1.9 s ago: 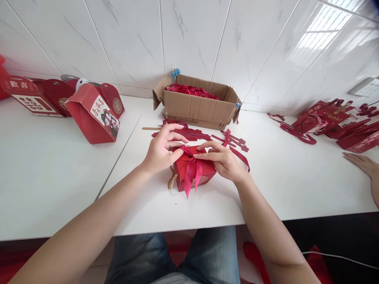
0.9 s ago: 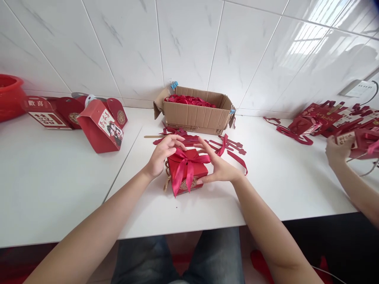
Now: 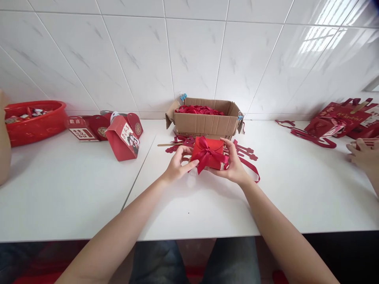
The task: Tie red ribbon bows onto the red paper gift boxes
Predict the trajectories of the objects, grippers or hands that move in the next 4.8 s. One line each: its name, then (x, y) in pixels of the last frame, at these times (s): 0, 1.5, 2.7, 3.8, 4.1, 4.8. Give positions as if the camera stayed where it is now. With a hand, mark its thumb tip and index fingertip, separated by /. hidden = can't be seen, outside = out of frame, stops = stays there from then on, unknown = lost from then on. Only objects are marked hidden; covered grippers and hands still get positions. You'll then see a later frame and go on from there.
red hexagonal gift box with ribbon bow: (208, 155) (275, 143) stops
red gift box with wedding couple picture: (124, 138) (120, 134) (201, 178) (193, 192) (195, 194) (201, 193)
left hand: (198, 160)/(191, 155) (139, 142)/(110, 132) (192, 155)/(190, 143) (195, 161)/(187, 168) (195, 162)/(185, 166) (193, 155)/(190, 163)
right hand: (209, 170)/(220, 140) (282, 146)/(273, 149) (212, 158)/(210, 151) (203, 162)/(205, 167) (203, 161)/(205, 166) (203, 162)/(201, 165)

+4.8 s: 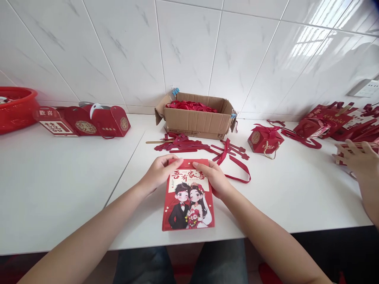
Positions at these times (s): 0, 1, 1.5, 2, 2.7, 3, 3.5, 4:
red gift box with wedding couple picture: (188, 197) (194, 201) (203, 217) (199, 219) (205, 169) (183, 168) stops
red handle strap: hidden (185, 133) (197, 165) (191, 168) (172, 150) (173, 163) hidden hidden
flat red strip with rounded ends: hidden (198, 143) hidden hidden (172, 165) stops
left hand: (182, 155)/(179, 163) (173, 142)/(170, 141) (183, 166)/(184, 163) (183, 172)/(182, 167) (165, 155)/(160, 148) (174, 159)/(168, 156) (176, 164)/(168, 160) (174, 165)/(170, 160)
right hand: (193, 162)/(190, 165) (196, 165)/(191, 161) (198, 176)/(200, 180) (203, 177)/(202, 181) (216, 158)/(216, 160) (189, 173)/(182, 171) (186, 173)/(178, 170) (186, 174)/(175, 170)

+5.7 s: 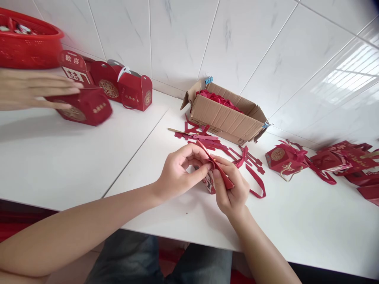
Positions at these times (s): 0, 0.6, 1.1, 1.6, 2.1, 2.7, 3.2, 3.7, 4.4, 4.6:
red gift box with wedding couple picture: (215, 171) (216, 176) (215, 180) (230, 174) (238, 169) (226, 178) (215, 181) (216, 182) (222, 179) (222, 179)
red handle strap: (210, 164) (199, 184) (206, 198) (220, 179) (225, 166) (220, 165) (202, 161) (202, 184) (208, 172) (208, 173)
left hand: (211, 167)/(208, 162) (215, 171)/(211, 165) (218, 198)/(205, 153) (218, 187)/(204, 175) (213, 170)/(207, 170) (201, 161)/(201, 160) (207, 152)/(209, 147) (215, 174)/(228, 177) (221, 176)/(224, 177) (219, 175)/(223, 178)
right hand: (216, 173)/(212, 166) (210, 181)/(216, 173) (215, 198)/(223, 191) (238, 172)/(247, 181) (252, 164)/(257, 173) (240, 170)/(248, 179) (217, 192)/(226, 198) (213, 196)/(217, 198) (221, 190)/(222, 190) (219, 190)/(221, 189)

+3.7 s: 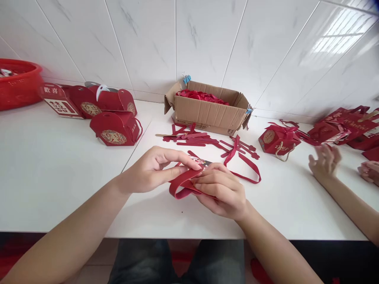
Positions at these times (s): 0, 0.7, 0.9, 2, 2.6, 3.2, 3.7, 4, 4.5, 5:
red gift box with wedding couple picture: (195, 178) (200, 175) (200, 174) (203, 177) (202, 176) (202, 176) (201, 174) (201, 175) (205, 176) (206, 176)
red handle strap: (179, 183) (185, 171) (185, 171) (182, 177) (181, 180) (182, 183) (184, 177) (183, 180) (188, 184) (191, 170)
left hand: (190, 171)/(202, 171) (198, 172)/(201, 173) (196, 171)/(201, 173) (192, 179)/(197, 181) (192, 183)/(197, 183) (193, 182)/(198, 183) (196, 182)/(194, 173) (194, 182)/(195, 181) (196, 180)/(204, 186) (196, 176)/(210, 172)
right hand: (195, 192)/(196, 194) (201, 185)/(198, 185) (200, 185)/(198, 185) (198, 186)/(204, 180) (199, 184)/(198, 176) (201, 182)/(199, 180) (202, 182)/(201, 179) (201, 183)/(202, 175) (207, 184)/(201, 182) (203, 181)/(201, 176)

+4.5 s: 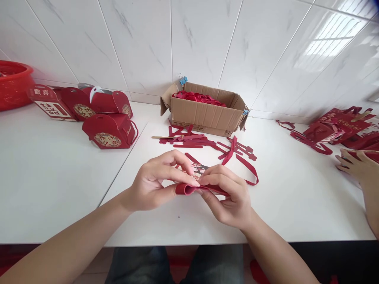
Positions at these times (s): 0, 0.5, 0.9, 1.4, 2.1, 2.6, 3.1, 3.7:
red gift box with wedding couple picture: (201, 180) (202, 181) (194, 193) (277, 144) (271, 137) (267, 118) stops
red handle strap: (184, 189) (187, 174) (213, 158) (303, 122) (293, 118) (283, 100) stops
red gift box with red cord handle: (108, 131) (108, 131) (108, 131) (108, 131) (108, 131) (103, 128) (102, 128) (178, 162)
left hand: (192, 185)/(200, 191) (191, 181)/(206, 176) (215, 162)/(223, 163) (179, 146)/(175, 139) (177, 152)/(173, 142) (148, 129)/(99, 110) (127, 124)/(73, 116) (179, 170)/(171, 135)
right hand: (203, 188)/(197, 186) (199, 186)/(197, 180) (205, 174)/(208, 172) (295, 130)/(298, 130) (272, 143)/(264, 151) (256, 151)/(256, 149) stops

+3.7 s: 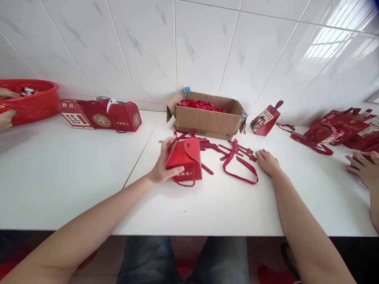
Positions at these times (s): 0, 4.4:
red gift box with red cord handle: (185, 159) (195, 175)
red gift box with gold emblem and white handle: (99, 114) (142, 141)
red gift box with double happiness label: (74, 114) (129, 111)
red gift box with rounded flaps and gold lettering: (126, 117) (158, 121)
left hand: (184, 169)/(177, 138) (122, 107)/(133, 110)

